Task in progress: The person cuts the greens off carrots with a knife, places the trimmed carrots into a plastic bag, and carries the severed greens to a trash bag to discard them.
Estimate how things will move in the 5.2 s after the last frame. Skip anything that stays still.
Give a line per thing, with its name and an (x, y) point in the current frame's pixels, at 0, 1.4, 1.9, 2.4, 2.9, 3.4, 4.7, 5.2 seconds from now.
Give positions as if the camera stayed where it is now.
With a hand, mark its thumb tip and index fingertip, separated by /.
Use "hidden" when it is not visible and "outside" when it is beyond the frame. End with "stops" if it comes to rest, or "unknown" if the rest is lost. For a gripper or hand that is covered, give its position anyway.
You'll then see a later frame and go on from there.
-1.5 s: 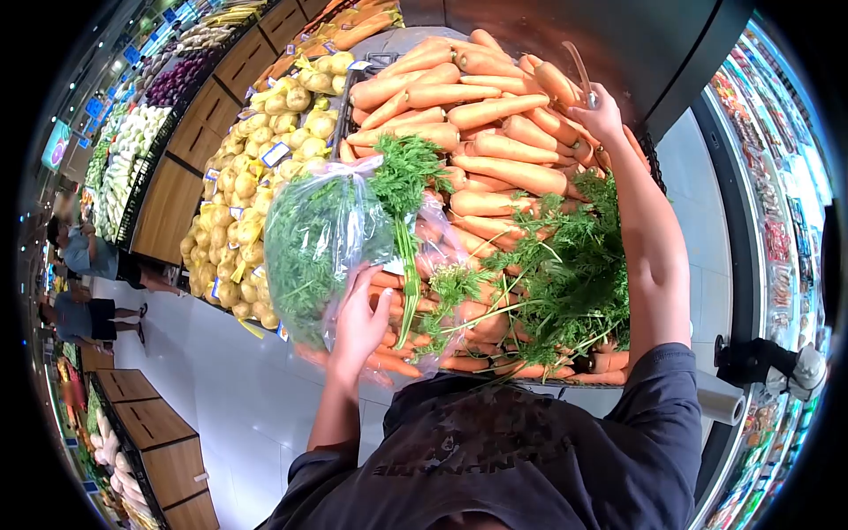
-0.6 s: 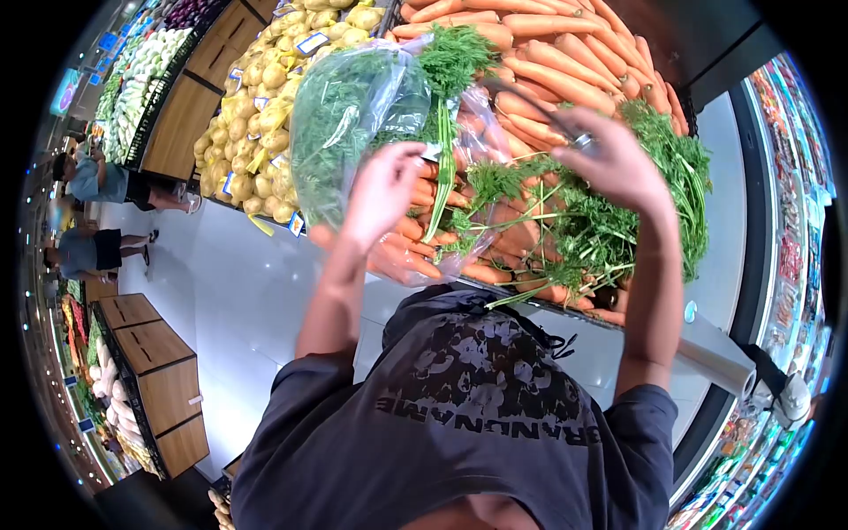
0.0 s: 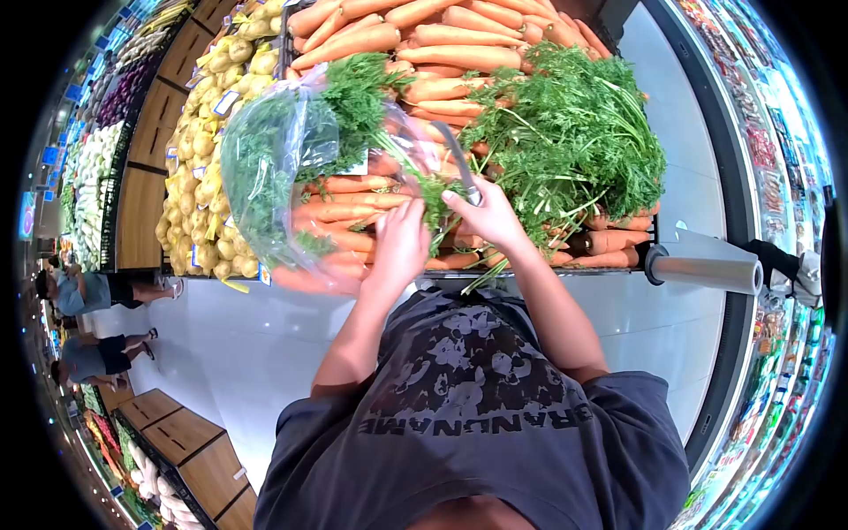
curved knife: (461, 163) (733, 67) (666, 112) (627, 113) (593, 70) (578, 81) (493, 180) (487, 177)
thick carrot: hidden hidden hidden (468, 122) (569, 143) (476, 133) (465, 178) (479, 181)
long-stemmed carrot top: (384, 126) (687, 59) hidden hidden hidden hidden hidden hidden
pale green carrot top: hidden (381, 111) (372, 49) outside outside (528, 82) stops
left hand: (423, 226)/(424, 204) (341, 126)/(336, 86) (345, 82)/(347, 62) outside outside (454, 112)/(461, 103) (477, 210)/(457, 168) (472, 210)/(449, 171)
right hand: (442, 197)/(448, 183) (701, 85)/(701, 75) (643, 144)/(651, 120) (611, 154)/(630, 95) (542, 110)/(548, 81) (511, 94)/(503, 105) (507, 205)/(527, 208) (507, 201)/(525, 205)

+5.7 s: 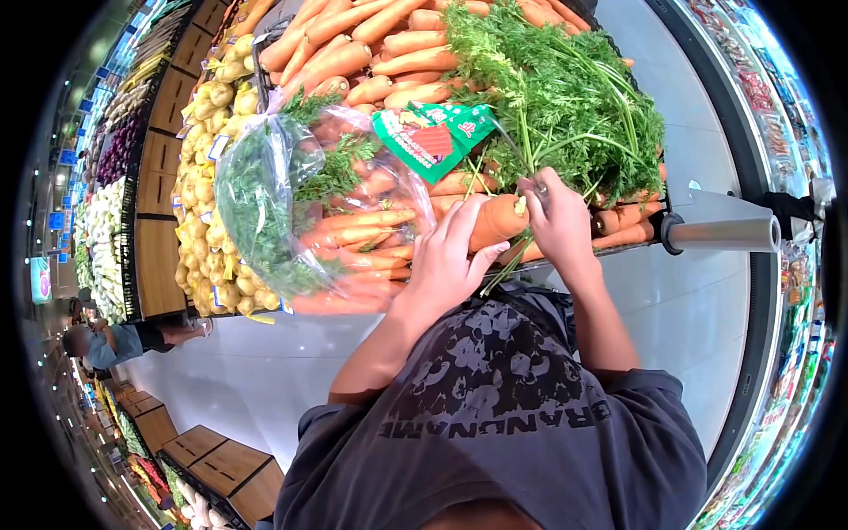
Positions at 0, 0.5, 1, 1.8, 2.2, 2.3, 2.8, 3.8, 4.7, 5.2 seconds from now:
curved knife: (517, 155) (575, 166) (574, 129) (506, 68) (544, 29) (550, 32) (601, 51) (623, 117) (775, 99) (711, 138)
thick carrot: (490, 220) (482, 220) (425, 177) (426, 68) (443, 62) (423, 98) stops
large bundle of carrot greens: (576, 113) (576, 113) (576, 113) (576, 113) (576, 113) (576, 113) (572, 125) (578, 131) (692, 92) (572, 153)
pale green carrot top: (504, 73) (504, 73) (504, 73) (488, 45) (520, 16) (522, 40) (522, 40) hidden hidden hidden
left hand: (505, 244)/(483, 195) (498, 241)/(476, 193) (439, 182)/(426, 159) (439, 84)/(437, 52) (444, 81)/(451, 46) (446, 82)/(447, 39) (543, 169)/(530, 99) (562, 143)/(569, 109) (704, 141)/(714, 46) (578, 205)/(563, 144)
right hand: (523, 185)/(537, 187) (521, 203)/(515, 192) (526, 171)/(528, 168) (503, 102)/(521, 69) (533, 65)/(553, 49) (544, 78)/(568, 51) (603, 91)/(606, 50) (598, 167)/(618, 107) (707, 128)/(711, 91) (603, 202)/(611, 151)

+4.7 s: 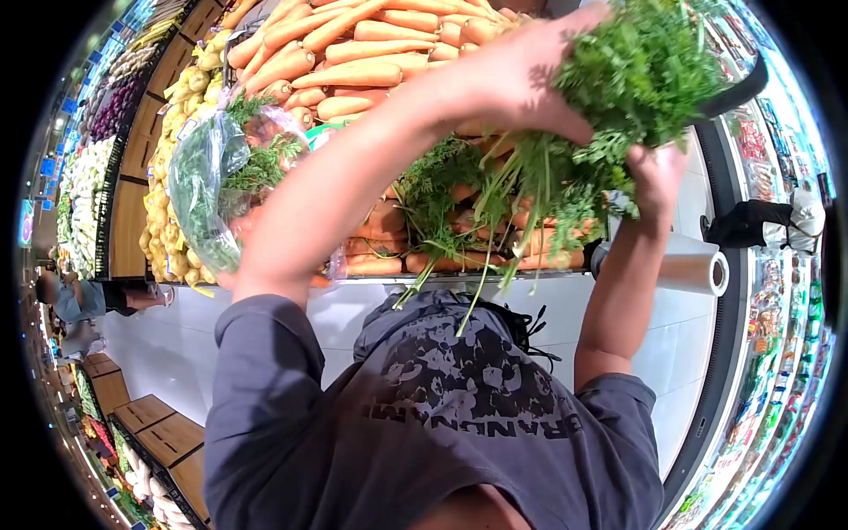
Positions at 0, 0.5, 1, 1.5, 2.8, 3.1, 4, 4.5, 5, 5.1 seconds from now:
curved knife: (722, 101) (635, 154) (573, 190) (581, 210) (499, 162) hidden hidden (401, 249) (527, 108) (522, 103)
large bundle of carrot greens: (610, 99) (484, 168) (481, 162) (492, 175) (448, 160) (444, 167) (296, 261) (355, 231) (372, 227) (366, 232)
green and red packet: (322, 135) (322, 135) (322, 135) (322, 135) (363, 162) hidden hidden hidden hidden hidden
left hand: (592, 147)/(625, 35) (482, 220)/(466, 156) (463, 220)/(423, 170) (456, 207)/(403, 169) (418, 195)/(399, 167) (405, 201)/(394, 182) (259, 269)/(297, 251) (352, 245)/(350, 225) (342, 246)/(343, 224) (336, 246)/(337, 223)
right hand: (614, 136)/(633, 95) (505, 218)/(527, 167) (527, 218)/(578, 181) (539, 220)/(566, 204) (468, 204)/(481, 186) (460, 215)/(473, 186) (325, 314)/(323, 263) (372, 288)/(385, 231) (496, 156)/(535, 103) (506, 149)/(537, 93)

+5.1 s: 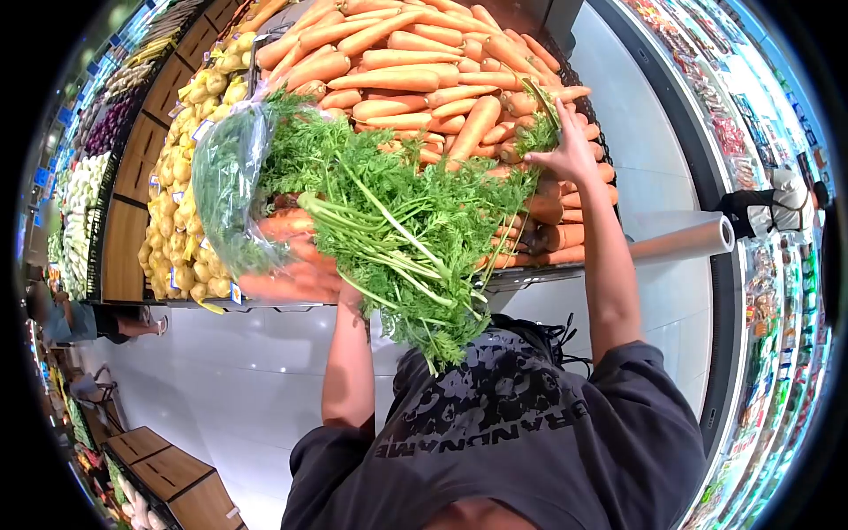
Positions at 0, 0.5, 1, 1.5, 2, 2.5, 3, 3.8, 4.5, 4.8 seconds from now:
curved knife: (547, 109) (589, 116) (660, 38) (567, 194) (513, 213) (460, 241) (491, 194) (569, 157) (529, 174) (484, 174)
large bundle of carrot greens: (404, 232) (396, 234) (397, 229) (393, 232) (392, 242) (350, 268) (365, 267) (409, 229) (418, 230) (415, 212)
small sprig of carrot leaves: (537, 135) (559, 136) (576, 61) (538, 214) (499, 226) (446, 251) (485, 231) (528, 181) (500, 193) hidden
left hand: (374, 246)/(371, 225) (360, 234)/(353, 212) (350, 229)/(340, 207) (340, 232)/(327, 208) (318, 246)/(299, 215) (301, 300)/(284, 271) (317, 293)/(302, 265) (372, 269)/(361, 244) (386, 253)/(378, 231) (401, 246)/(396, 220)
right hand: (534, 150)/(559, 100) (562, 143)/(565, 139) (607, 59)/(606, 61) (556, 235)/(555, 211) (505, 247)/(519, 220) (464, 262)/(461, 231) (498, 240)/(483, 213) (545, 184)/(549, 172) (504, 220)/(507, 191) (468, 217)/(479, 187)

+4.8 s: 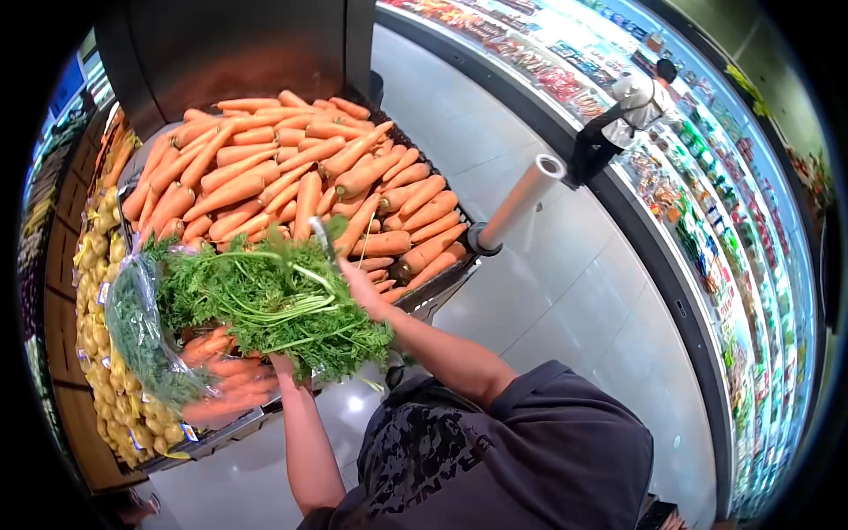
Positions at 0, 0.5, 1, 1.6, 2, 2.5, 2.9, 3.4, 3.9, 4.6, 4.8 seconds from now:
curved knife: (325, 241) (175, 385) outside hidden hidden hidden hidden hidden hidden hidden hidden
large bundle of carrot greens: (285, 298) (227, 456) outside hidden hidden hidden hidden hidden hidden hidden hidden
left hand: (285, 330)/(274, 311) (246, 477)/(230, 456) outside unknown
right hand: (328, 282)/(327, 254) (252, 463)/(208, 412) outside unknown

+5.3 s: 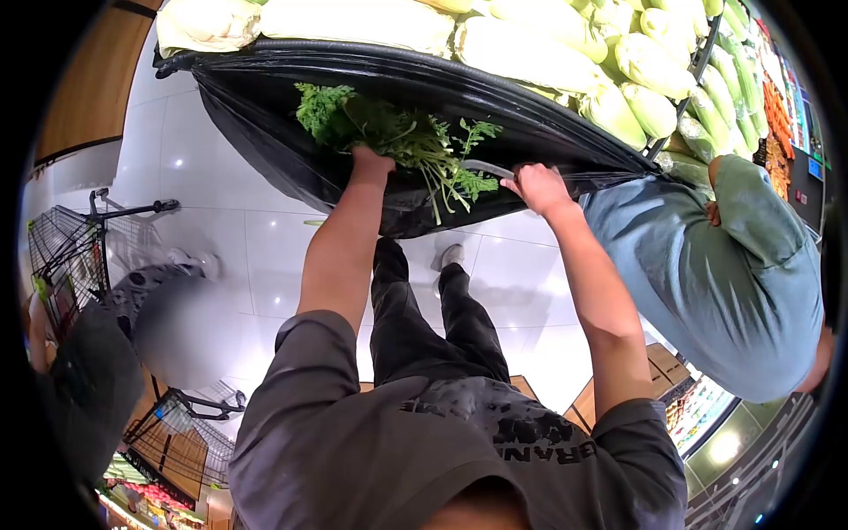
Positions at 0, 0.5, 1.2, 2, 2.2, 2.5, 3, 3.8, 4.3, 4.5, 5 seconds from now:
curved knife: (490, 168) (518, 180) (585, 282) (593, 384) (589, 375) (606, 396) (638, 386) (698, 354) (733, 317) (744, 306) (756, 284)
large bundle of carrot greens: (391, 139) (456, 174) (456, 174) hidden hidden hidden hidden hidden hidden hidden hidden
black trash bag: (404, 139) (410, 143) (386, 138) hidden hidden hidden hidden hidden hidden hidden hidden
left hand: (361, 130)/(374, 130) (437, 218)/(448, 184) (414, 300)/(410, 275) (645, 454)/(641, 455) (660, 445)/(654, 447) (682, 424)/(677, 426) (690, 381)/(687, 381) (723, 334)/(722, 333) (747, 309)/(749, 307) (755, 298)/(756, 297) (755, 289)/(756, 288)
right hand: (502, 185)/(519, 181) (531, 231)/(543, 216) (584, 310)/(585, 301) (581, 400)/(580, 397) (584, 400)/(583, 398) (602, 406)/(600, 405) (637, 389)/(633, 392) (698, 355)/(695, 356) (731, 322)/(730, 321) (742, 309)/(741, 308) (753, 288)/(753, 286)

